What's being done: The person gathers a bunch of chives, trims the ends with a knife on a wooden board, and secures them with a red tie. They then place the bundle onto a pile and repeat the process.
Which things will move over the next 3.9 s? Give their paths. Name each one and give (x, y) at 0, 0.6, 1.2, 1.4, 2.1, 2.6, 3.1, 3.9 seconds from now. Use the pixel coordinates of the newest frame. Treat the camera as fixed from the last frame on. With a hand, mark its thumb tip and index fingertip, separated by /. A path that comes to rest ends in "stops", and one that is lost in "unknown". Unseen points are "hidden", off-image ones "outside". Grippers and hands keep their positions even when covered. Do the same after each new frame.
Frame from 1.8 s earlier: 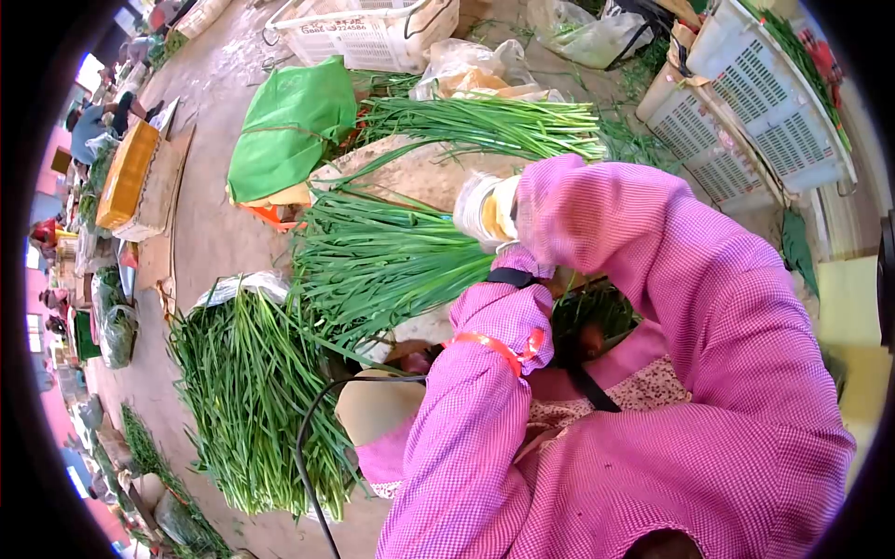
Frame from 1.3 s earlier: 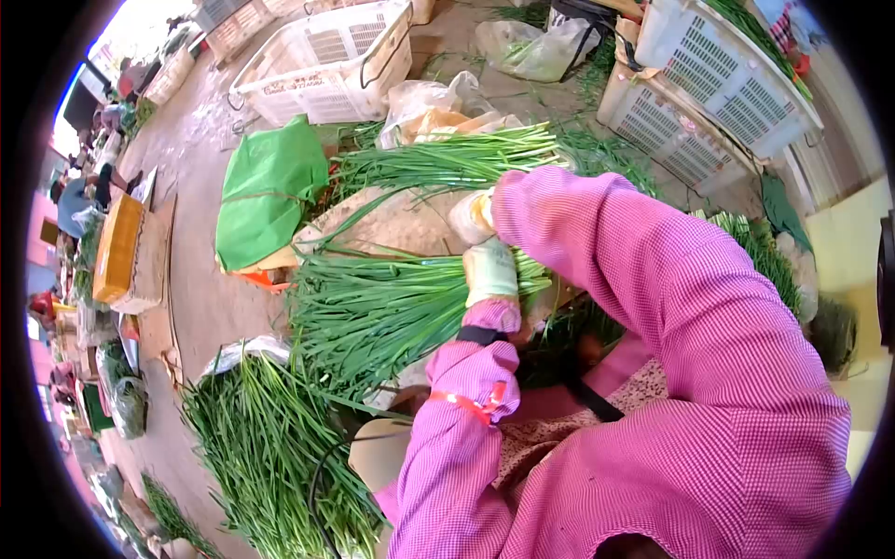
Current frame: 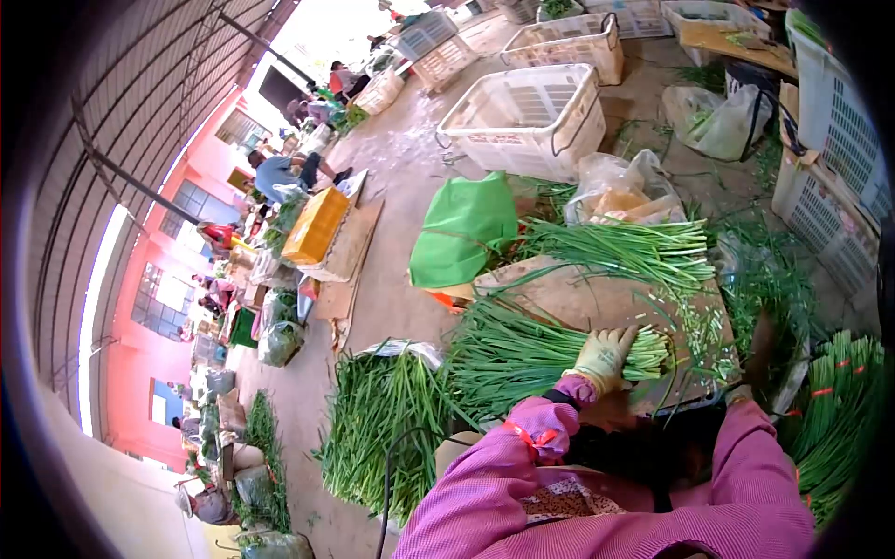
knife: (761, 347) (796, 333) (666, 365) (673, 363) (653, 370) (648, 355) (654, 324) (656, 346)
left hand: (628, 381)/(633, 320) (622, 377)/(616, 324) (625, 392)/(625, 327) (627, 388)/(623, 336) stops
right hand: (737, 373)/(737, 384) (781, 358)/(787, 356) (665, 413)/(677, 411) (678, 399)/(686, 383) (658, 417)/(673, 410) (659, 399)/(673, 391) (658, 356)/(660, 352) (656, 389)/(664, 385)

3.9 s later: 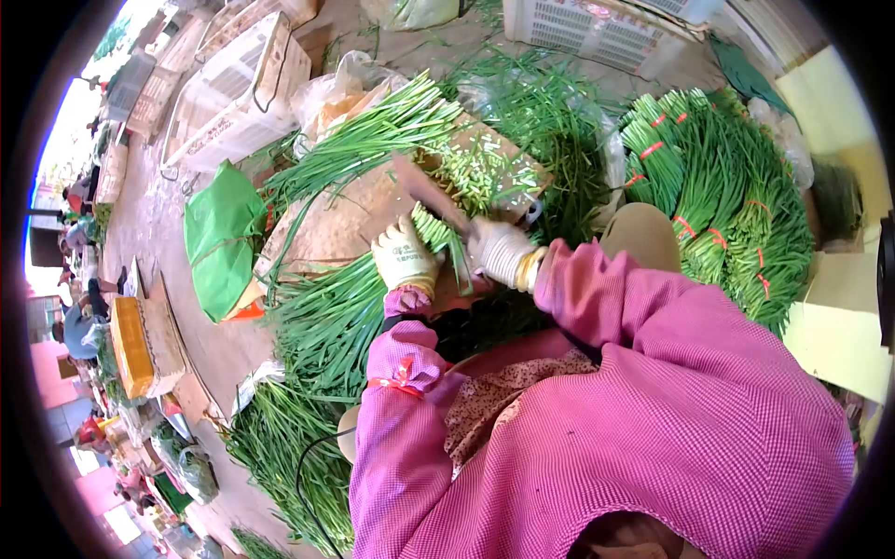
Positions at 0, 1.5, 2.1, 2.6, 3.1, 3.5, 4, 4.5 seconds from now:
thick chive bundle with red band: (357, 291) (494, 342) (512, 385) (489, 381) (436, 347) (331, 329) (343, 357) (314, 359)
knife: (431, 196) (572, 221) stops
left hand: (442, 251)/(406, 215) (447, 321)/(473, 253) (461, 374)/(493, 294) (430, 374)/(459, 299) (324, 316)/(350, 268) (183, 382)/(173, 317) (184, 399)/(184, 313) (161, 419)/(168, 320)
right hand: (469, 236)/(477, 228) outside (471, 255)/(469, 208) (544, 142)/(511, 105) (436, 346)/(346, 199) (617, 230)/(618, 201) (481, 399)/(473, 384) (552, 367)/(523, 348)

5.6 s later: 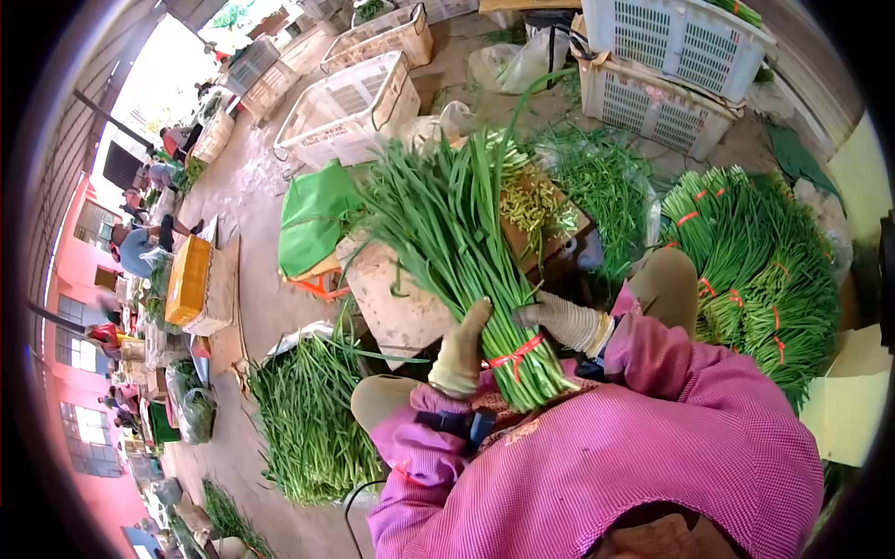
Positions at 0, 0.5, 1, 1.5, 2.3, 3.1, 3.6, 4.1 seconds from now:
thick chive bundle with red band: (464, 266) (480, 271) (507, 291) (526, 305) (481, 277) (495, 294) (493, 308) (429, 233)
left hand: (485, 304)/(495, 296) (477, 318)/(470, 294) (482, 349)/(471, 318) (494, 359)/(490, 326) (454, 326)/(481, 325) (462, 346)/(487, 343) (462, 348)/(490, 345) (447, 264)/(418, 241)
right hand: (513, 313)/(494, 285) (518, 280)/(531, 269) (561, 118)/(566, 90) (500, 170)/(499, 160) (590, 141)/(575, 135) (577, 243)/(578, 241) (565, 235)/(569, 226) (491, 289)/(469, 261)

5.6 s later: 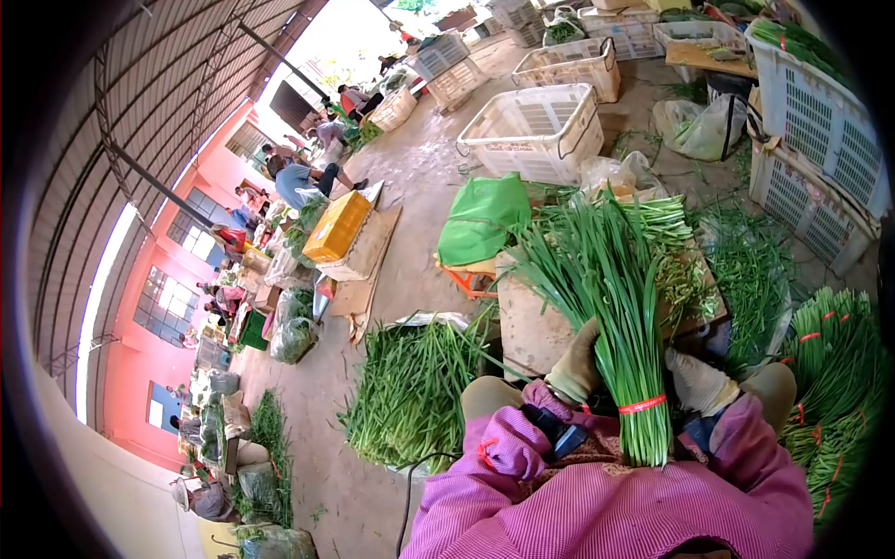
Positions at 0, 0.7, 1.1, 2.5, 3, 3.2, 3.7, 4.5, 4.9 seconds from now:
thick chive bundle with red band: (618, 314) (600, 308) (623, 305) (781, 287) hidden hidden hidden hidden hidden
single red tie strip: hidden hidden hidden hidden hidden hidden (576, 398) (573, 395) (588, 371)
bunch of red tie strips: hidden hidden hidden (576, 391) (576, 391) (576, 391) (576, 391) (584, 400) (612, 379)
left hand: (601, 319)/(622, 312) (589, 310)/(610, 304) (610, 310)/(630, 304) (784, 263)/(786, 258) (622, 279)/(635, 266) (518, 330)/(536, 316) (544, 377)/(550, 373) (578, 372)/(580, 378) (565, 375)/(562, 378)
right hand: (671, 346)/(641, 343) (702, 338)/(704, 327) (629, 388)/(650, 335) (747, 354)/(767, 313) unknown

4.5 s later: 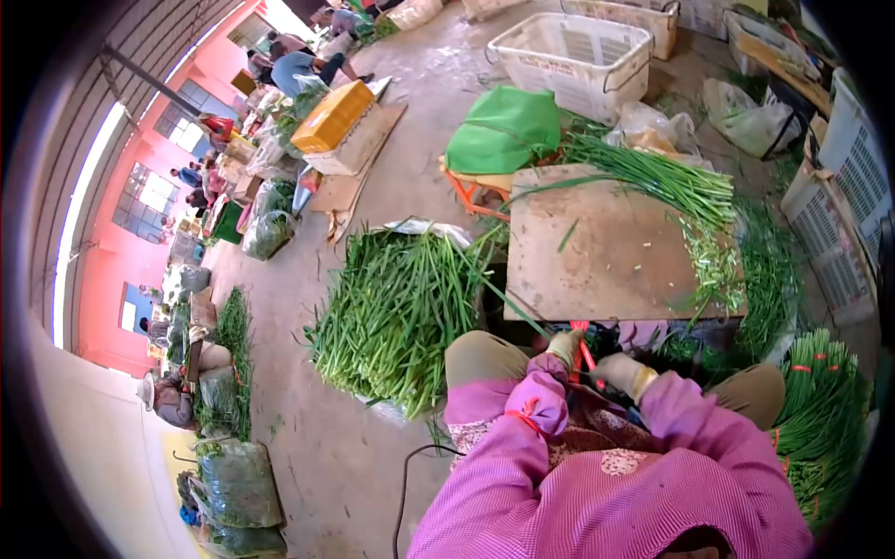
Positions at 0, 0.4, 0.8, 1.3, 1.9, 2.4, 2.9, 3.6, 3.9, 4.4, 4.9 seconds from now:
small loose bunch of chives: (650, 175) (650, 175) (650, 175) (650, 175) (650, 175) (650, 175) (652, 180) (641, 173) (654, 161) (719, 212) (634, 274)
single red tie strip: (585, 356) (653, 358) (638, 370) (653, 364) (650, 339) (652, 216) (640, 222) (647, 229) (648, 224) (708, 315) (708, 315)
bunch of red tie strips: (587, 361) (644, 355) (618, 362) (612, 389) (608, 405) (598, 389) stops
left hand: (581, 325)/(580, 331) (564, 323)/(559, 324) (626, 352)/(632, 343) (629, 363)/(632, 367) (634, 299)/(638, 297) (652, 240)/(656, 220) (636, 270)/(638, 242) (628, 270)/(637, 246) (625, 267)/(637, 245) (719, 268)/(704, 261) (671, 335)/(677, 337)
right hand: (594, 374)/(600, 385) (687, 437)/(683, 438) (648, 425)/(639, 432) (639, 338)/(638, 333) (626, 384)/(618, 385) (632, 277)/(634, 284) (690, 184)/(696, 163) (695, 208)/(695, 174) (697, 196)/(697, 191) (729, 264)/(722, 264) (721, 323)/(702, 305)

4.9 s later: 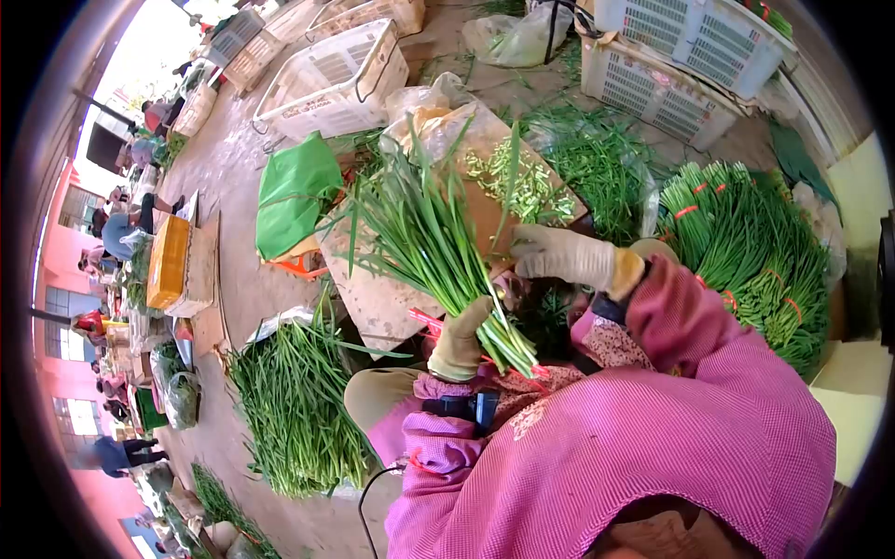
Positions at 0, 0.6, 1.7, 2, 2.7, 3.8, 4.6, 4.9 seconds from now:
small loose bunch of chives: (441, 259) (441, 98) (469, 297) (457, 333) (484, 368) (459, 391) (460, 387) (411, 383)
left hand: (487, 300)/(501, 293) (491, 194)/(466, 156) (470, 307)/(490, 301) (478, 360)/(483, 363) (500, 419)/(497, 392) (476, 444)/(473, 423) (479, 439)/(476, 416) (433, 431)/(437, 412)
right hand: (518, 265)/(499, 254) (459, 162)/(441, 128) (532, 344)/(504, 338) (492, 193)/(502, 166) (514, 269)/(500, 240) (571, 188)/(569, 184) (552, 256)/(549, 254) (589, 280)/(565, 290)

